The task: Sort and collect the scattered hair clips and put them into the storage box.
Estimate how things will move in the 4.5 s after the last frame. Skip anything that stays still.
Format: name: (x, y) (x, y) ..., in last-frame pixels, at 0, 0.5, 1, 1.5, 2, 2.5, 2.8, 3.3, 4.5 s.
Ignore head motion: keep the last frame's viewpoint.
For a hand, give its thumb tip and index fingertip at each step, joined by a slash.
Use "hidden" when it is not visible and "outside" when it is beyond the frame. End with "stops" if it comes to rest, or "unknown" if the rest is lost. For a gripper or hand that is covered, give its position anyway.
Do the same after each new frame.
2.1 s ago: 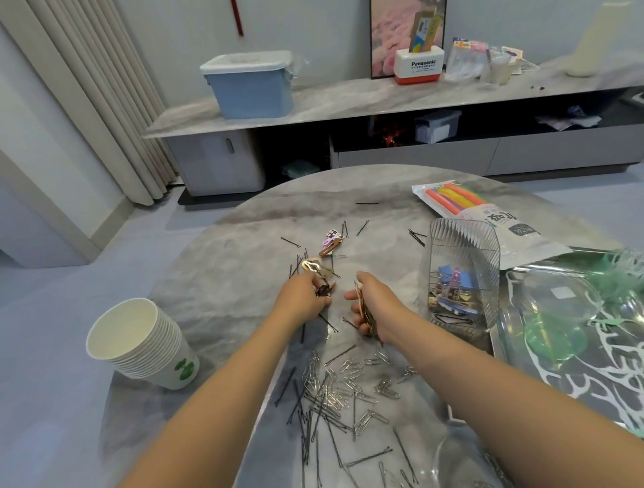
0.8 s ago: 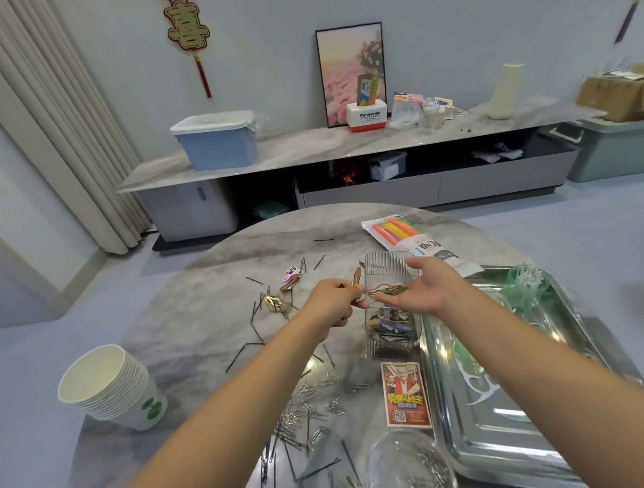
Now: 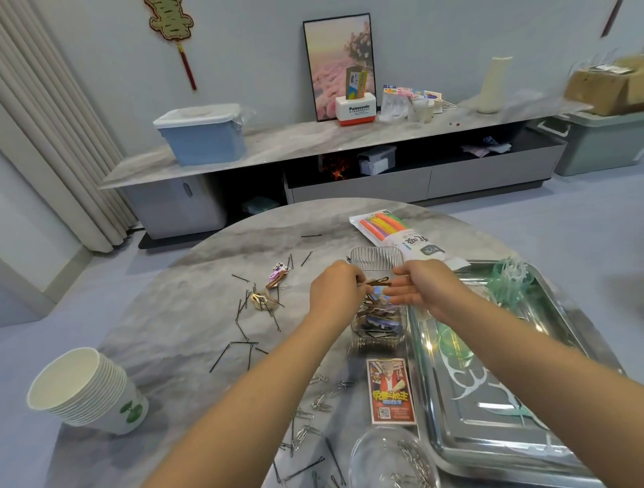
pink bunny hair clip: (277, 273) (277, 273) (277, 273) (277, 273) (275, 277) (286, 300) (267, 343) hidden (267, 348)
gold openwork hair clip: (262, 301) (262, 301) (262, 301) (265, 305) (268, 310) (262, 327) (255, 315) (306, 304) (362, 303)
brown alligator hair clip: (278, 280) (278, 280) (278, 280) (278, 280) (272, 283) (278, 306) (289, 312) (353, 294) hidden
bunch of bronze hair clips: (380, 286) (375, 298) (372, 300) hidden hidden hidden hidden hidden hidden
left hand: (371, 281)/(363, 279) (363, 276)/(371, 268) (342, 266)/(345, 266) (273, 287)/(265, 270) (265, 302)/(265, 293) (255, 318)/(256, 313) (248, 312)/(249, 306) (291, 302)/(292, 306) (307, 306)/(313, 292)
right hand: (400, 274)/(393, 276) (382, 276)/(377, 279) (378, 285)/(376, 269) (300, 269)/(299, 255) (279, 278)/(270, 272) (288, 299)/(284, 299) (299, 306)/(298, 309) (359, 291)/(359, 291) (360, 297)/(351, 281)

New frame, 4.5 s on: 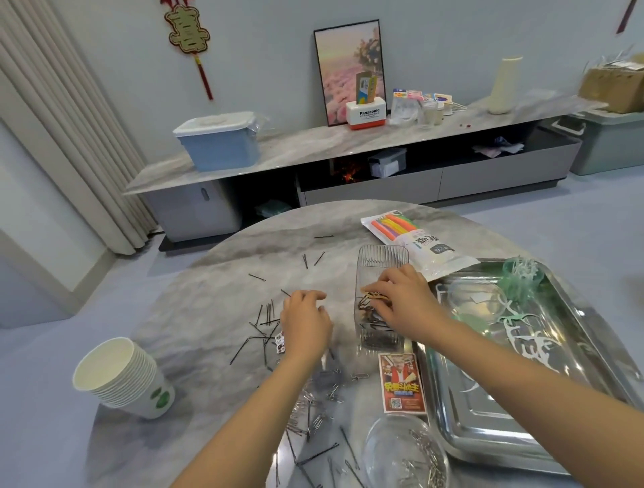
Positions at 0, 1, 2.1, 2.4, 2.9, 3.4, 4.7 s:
clear rectangular storage box: (380, 297) (380, 297) (327, 277) (296, 245) (259, 239) (238, 231) (268, 287)
pink bunny hair clip: (281, 343) (376, 294) hidden hidden hidden hidden hidden
left hand: (318, 303)/(324, 290) (363, 280)/(357, 263) (302, 285)/(305, 301) (273, 256)/(275, 267) (238, 248)/(243, 260) (216, 245)/(223, 254) (244, 299)/(255, 314)
right hand: (369, 294)/(360, 279) (393, 291)/(389, 277) (376, 285)/(373, 266) (352, 267)/(371, 249) (303, 248)/(308, 234) (287, 320)/(272, 304) (318, 355)/(336, 324)

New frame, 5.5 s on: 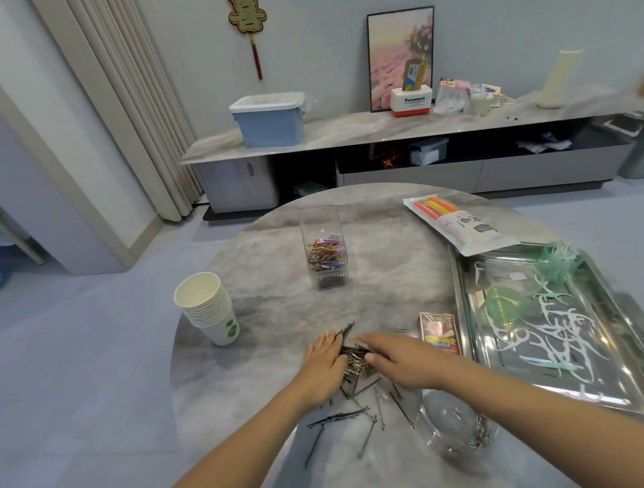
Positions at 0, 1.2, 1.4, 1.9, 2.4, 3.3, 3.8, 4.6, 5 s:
round clear plastic container: (457, 418) (392, 295) stops
small bundle of black bobby pins: hidden hidden hidden hidden hidden (413, 388) (415, 399) (409, 392) (412, 401)
left hand: (344, 350)/(340, 327) (344, 334)/(350, 326) (337, 351)/(334, 328) (350, 368)/(344, 362) (392, 367)/(390, 363) (387, 371)/(388, 359) (406, 371)/(402, 357) (349, 428)/(348, 426) (354, 411)/(347, 404)
right hand: (363, 353)/(354, 331) (420, 283)/(420, 297) (411, 283)/(416, 293) (422, 379)/(415, 379) (397, 375)/(391, 368) (408, 385)/(407, 388) (400, 387)/(392, 394) (403, 390)/(415, 413) (407, 407)/(397, 414)

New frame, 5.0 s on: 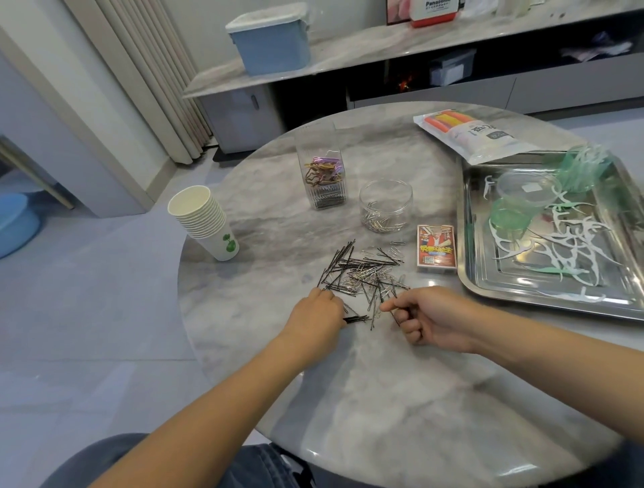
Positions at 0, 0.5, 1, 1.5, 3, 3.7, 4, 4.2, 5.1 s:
small bundle of black bobby pins: (396, 299) (386, 291) (388, 299) (401, 314) (393, 304) (392, 311) (388, 316) (388, 311) (402, 309)
left hand: (342, 311)/(338, 307) (377, 300)/(381, 306) (373, 322)/(389, 299) (353, 299)/(353, 295) (306, 333)/(309, 334) (383, 303)/(380, 288) (394, 353)/(390, 268) (393, 342)/(396, 270) (391, 340)/(383, 288)
right hand: (392, 305)/(381, 309) (378, 284)/(364, 290) (385, 288)/(382, 296) (385, 295)/(387, 301) (379, 286)/(385, 313) (391, 275)/(359, 293) (385, 268)/(357, 304) (388, 266)/(360, 301) (388, 280)/(385, 299)

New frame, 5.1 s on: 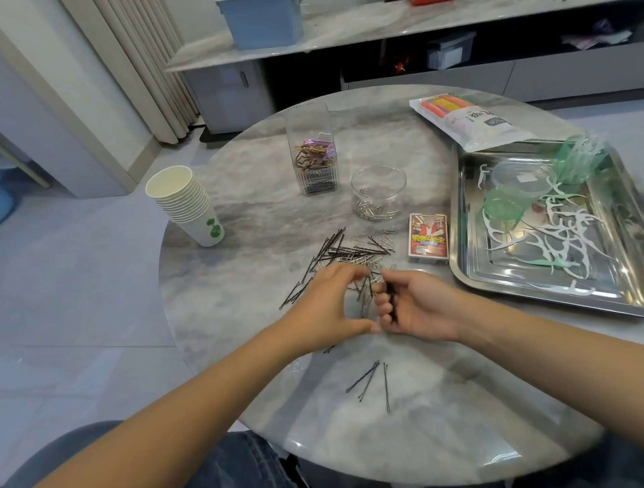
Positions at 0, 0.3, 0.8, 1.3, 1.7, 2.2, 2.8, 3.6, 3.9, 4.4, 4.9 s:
small bundle of black bobby pins: (391, 300) (404, 314) (412, 320) (398, 326) (398, 320) (381, 315) (395, 300) (415, 282) (393, 272) (363, 219) (336, 176)
left hand: (380, 332)/(373, 278) (392, 382)/(361, 347) (358, 364)/(333, 326) (330, 323)/(329, 320) (327, 319)/(331, 312) (373, 303)/(368, 303) (360, 282)/(374, 266) (362, 280)/(374, 261) (372, 271)/(375, 268) (357, 220)/(361, 224) (329, 173)/(332, 182)
right hand: (378, 270)/(375, 290) (387, 289)/(390, 303) (394, 292)/(395, 308) (384, 296)/(379, 317) (382, 290)/(378, 309) (376, 285)/(353, 301) (369, 288)/(377, 294) (388, 267)/(392, 280) (396, 230)/(388, 241) (366, 189)/(351, 194) (338, 150)/(321, 156)

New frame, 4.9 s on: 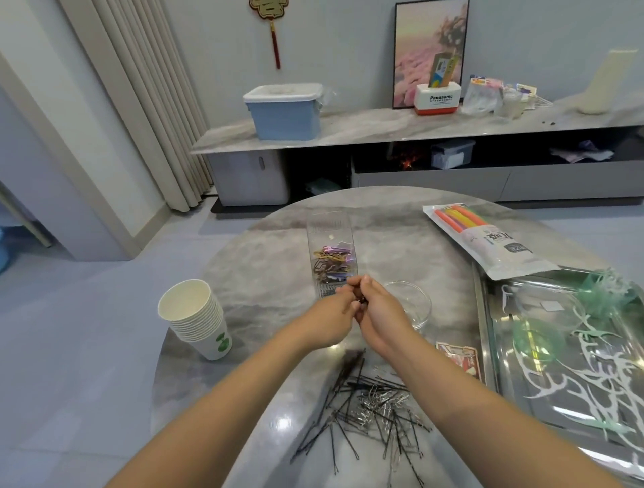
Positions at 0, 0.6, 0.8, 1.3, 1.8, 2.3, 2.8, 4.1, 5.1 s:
small bundle of black bobby pins: (360, 299) (331, 275) (338, 287) hidden hidden hidden hidden hidden hidden
pile of bobby pins and paper clips: (368, 405) (368, 405) (368, 405) (368, 409) (394, 466) (394, 470) (400, 453) (398, 460) (397, 472)
left hand: (353, 296)/(354, 302) (327, 267)/(325, 260) (331, 288)/(331, 286) (359, 373)/(352, 361) (378, 434)/(377, 423) (371, 461)/(365, 434) (365, 434)/(356, 426) (368, 434)/(368, 412) (388, 429)/(376, 411)
right hand: (363, 274)/(346, 280) (379, 295)/(369, 294) (379, 314)/(372, 311) (392, 379)/(374, 357) (417, 447)/(392, 422) (400, 473)/(399, 434) (421, 439)/(419, 421) (431, 443)/(414, 433) (400, 427)/(399, 424)

